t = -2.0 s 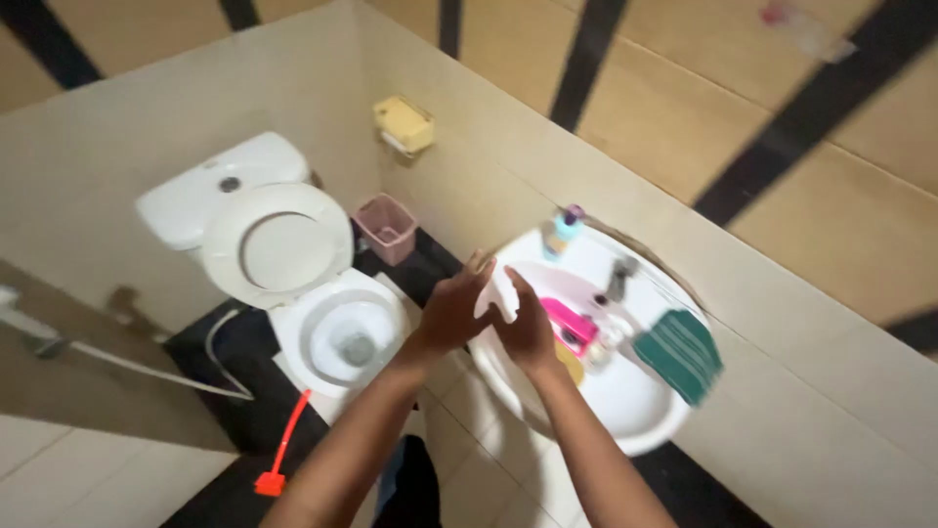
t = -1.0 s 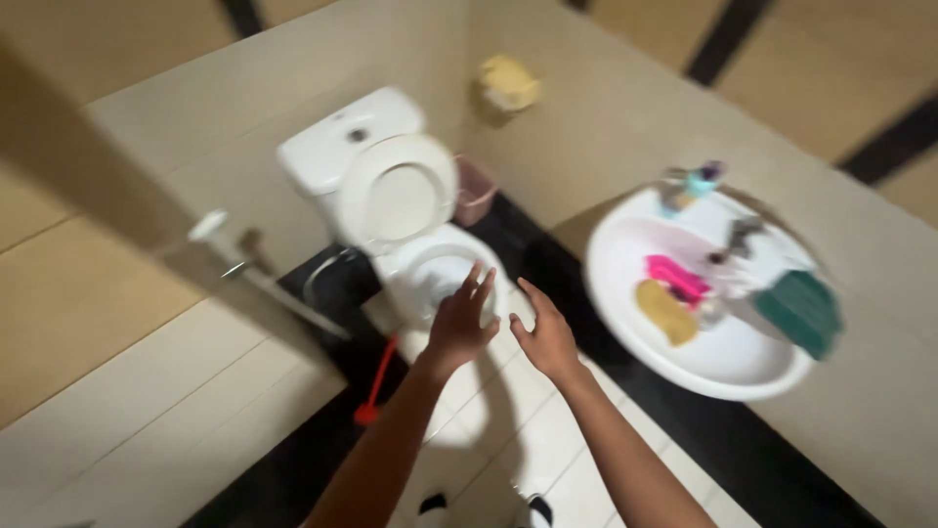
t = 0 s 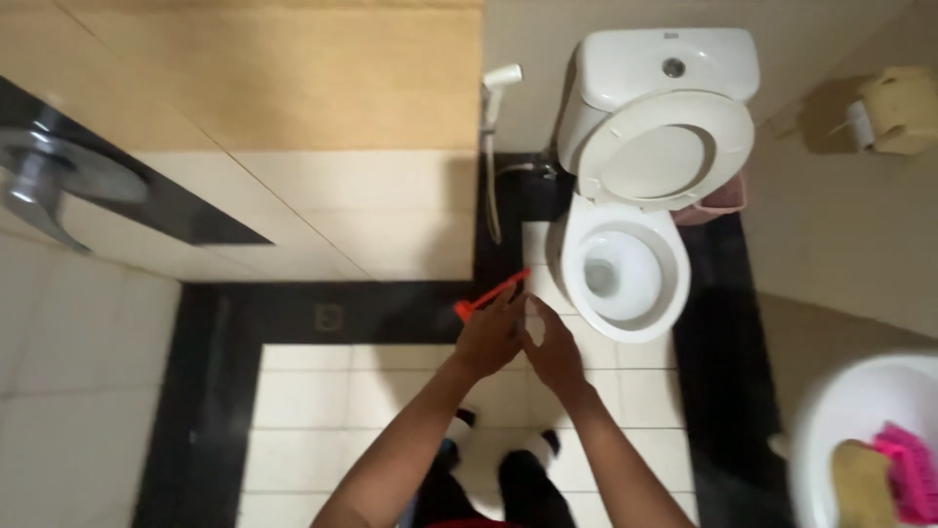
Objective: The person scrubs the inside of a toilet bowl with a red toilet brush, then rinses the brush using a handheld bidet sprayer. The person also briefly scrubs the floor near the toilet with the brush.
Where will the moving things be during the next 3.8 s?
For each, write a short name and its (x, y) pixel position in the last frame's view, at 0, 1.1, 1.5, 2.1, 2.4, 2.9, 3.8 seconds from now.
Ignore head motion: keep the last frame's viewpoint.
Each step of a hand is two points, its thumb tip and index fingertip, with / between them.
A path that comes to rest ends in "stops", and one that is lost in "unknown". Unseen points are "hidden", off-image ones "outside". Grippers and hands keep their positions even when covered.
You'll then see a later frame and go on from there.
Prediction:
red toilet brush: (491, 293) (491, 293) (491, 293) (491, 293) (515, 280) stops
left hand: (522, 336)/(525, 293) (525, 318)/(526, 290) (516, 292)/(520, 271) (521, 282)/(526, 266) (524, 289)/(524, 264) (523, 285)/(524, 284) (542, 297)/(548, 291)
right hand: (521, 330)/(531, 292) (539, 310)/(546, 288) (546, 287)/(544, 271) (556, 290)/(549, 277) (554, 297)/(547, 281) (557, 306)/(548, 286) (564, 306)/(563, 295)

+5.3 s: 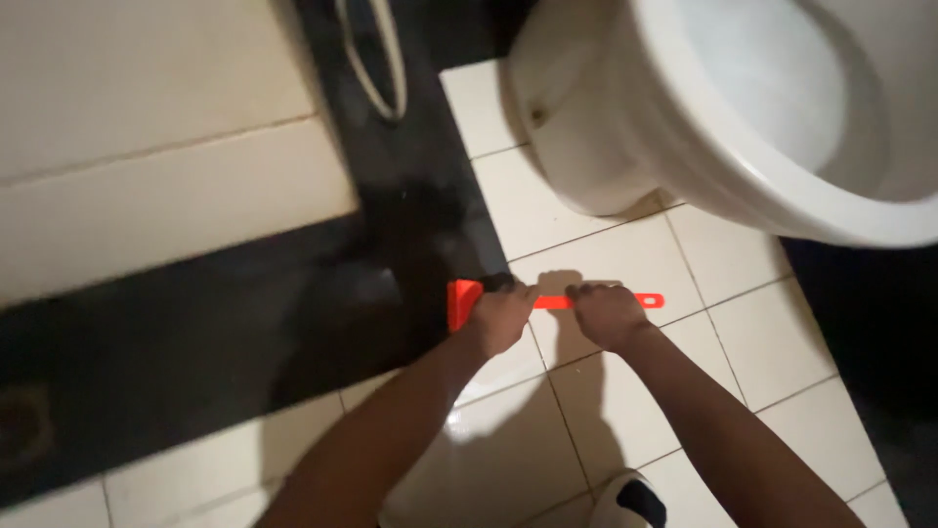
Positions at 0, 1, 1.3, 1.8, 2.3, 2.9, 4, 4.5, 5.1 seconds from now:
red toilet brush: (554, 302) (788, 381) (771, 347) (815, 366) (771, 346) (854, 299) (722, 173) (667, 198) (649, 210)
left hand: (516, 312)/(528, 290) (653, 146)/(666, 103) (635, 155)/(640, 119) (662, 176)/(665, 159) (685, 179)/(683, 166) (709, 198)/(701, 182) (715, 146)/(698, 135) (684, 171)/(675, 144) (660, 205)/(651, 168)
right hand: (585, 310)/(580, 300) (811, 392)/(823, 375) (807, 355)/(819, 344) (868, 369)/(885, 364) (841, 353)/(853, 349) outside (784, 176)/(803, 170) (742, 197)/(758, 184) (735, 219)/(739, 158)

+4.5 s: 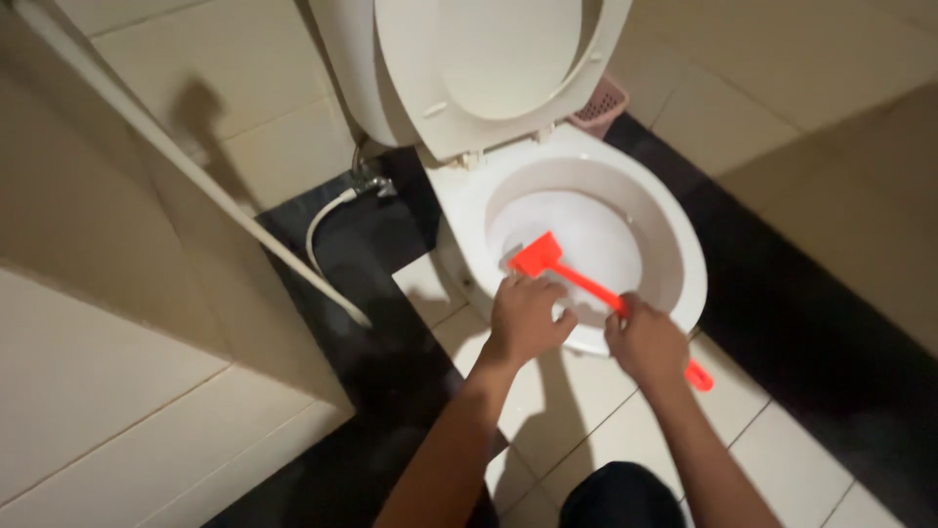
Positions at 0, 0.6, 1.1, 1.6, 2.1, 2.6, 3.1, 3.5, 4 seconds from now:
red toilet brush: (608, 298) (598, 303) (579, 298) (586, 292) (606, 293) (657, 291) (665, 296) (610, 260) (621, 256)
left hand: (568, 309)/(561, 294) (564, 326)/(556, 305) (534, 280)/(530, 264) (529, 271)/(527, 259) stops
right hand: (611, 314)/(622, 303) (608, 328)/(602, 293) (597, 320)/(589, 289) (603, 305)/(591, 289) (613, 305)/(600, 294) (653, 300)/(634, 288) (651, 299)/(647, 293) (615, 263)/(593, 244) (624, 263)/(602, 245)

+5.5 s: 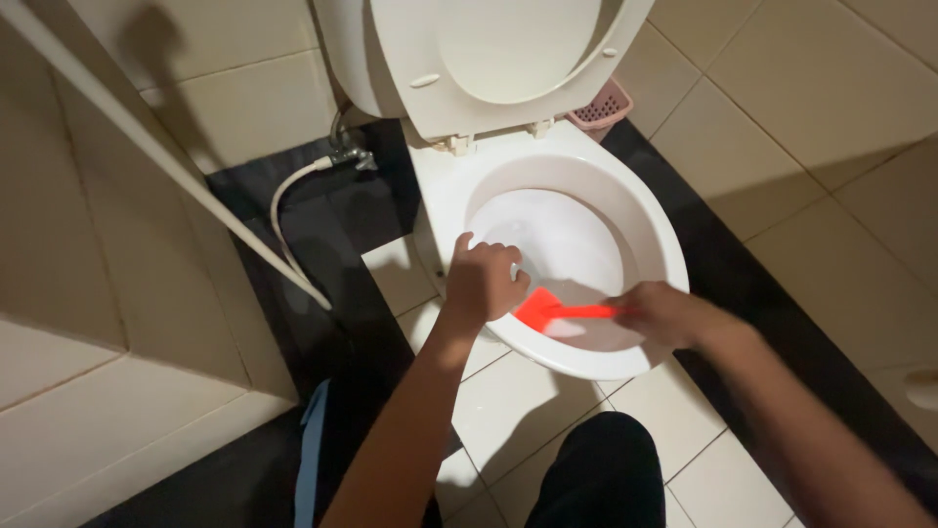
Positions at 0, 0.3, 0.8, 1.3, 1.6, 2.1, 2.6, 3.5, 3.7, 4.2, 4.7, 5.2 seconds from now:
red toilet brush: (616, 311) (662, 301) (661, 303) (604, 278) (650, 300) (585, 274) (582, 302) (646, 311) (680, 309) (634, 291) (595, 276) (596, 257)
right hand: (619, 320)/(608, 310) (647, 306)/(639, 296) (647, 296)/(636, 294) (609, 291)/(580, 259) (640, 300)/(636, 293) (590, 292)/(568, 258) (575, 312)/(567, 293) (635, 312)/(634, 307) (666, 305)/(660, 301) (624, 289)/(615, 286) (598, 287)/(577, 261) (598, 267)/(577, 241)

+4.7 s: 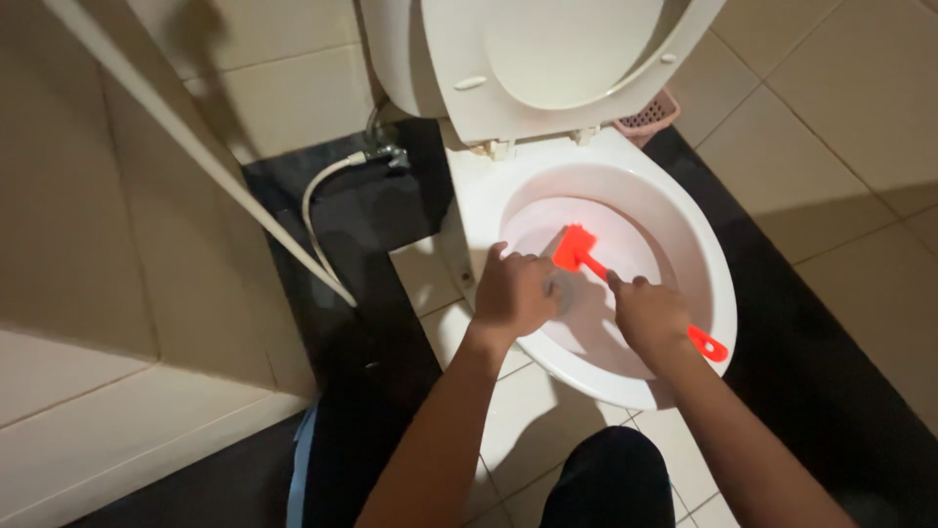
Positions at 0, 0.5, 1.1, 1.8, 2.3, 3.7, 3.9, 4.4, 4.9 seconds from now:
red toilet brush: (630, 290) (634, 271) (662, 289) (674, 270) (594, 277) (722, 321) (705, 319) (734, 341) (715, 331)
left hand: (553, 285)/(549, 274) (560, 278)/(555, 267) (558, 273)/(554, 263) (564, 268)/(559, 257) (559, 271)/(545, 267) (565, 272)/(559, 265) stops
right hand: (632, 302)/(612, 274) (636, 281)/(615, 253) (653, 291)/(643, 283) (678, 288)/(652, 254) (595, 295)/(576, 264) (706, 321)/(704, 314) (691, 317)/(689, 313) (713, 332)/(713, 330) (697, 328)/(695, 327)

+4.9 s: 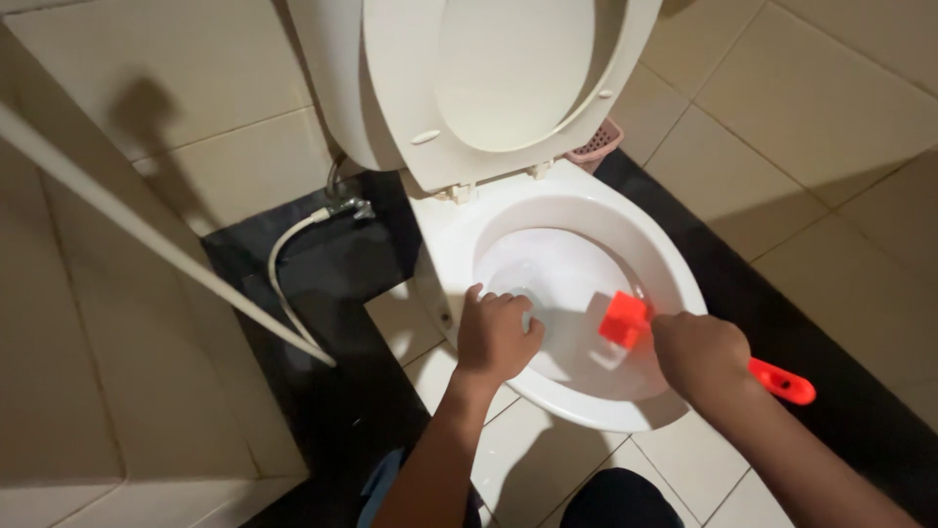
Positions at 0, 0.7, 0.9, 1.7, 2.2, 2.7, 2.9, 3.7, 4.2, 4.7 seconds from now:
red toilet brush: (695, 345) (679, 341) (691, 353) (641, 318) (623, 320) (601, 322) (587, 339) (683, 393) (699, 392) (730, 402)
left hand: (533, 319)/(527, 309) (530, 325)/(525, 318) (530, 328)/(524, 321) (531, 328)/(527, 318) (520, 337)/(514, 333) (539, 349)/(530, 343) (547, 350)/(538, 351) (537, 347)/(531, 341) (537, 352)/(526, 346) (536, 345)/(524, 344)
right hand: (676, 345)/(674, 344) (668, 344)/(660, 337) (675, 358)/(672, 352) (627, 315)/(625, 311) (621, 339)/(598, 304) (612, 342)/(587, 306) (595, 355)/(572, 322) (668, 394)/(656, 387) (674, 384)/(675, 379) (709, 397)/(697, 397)

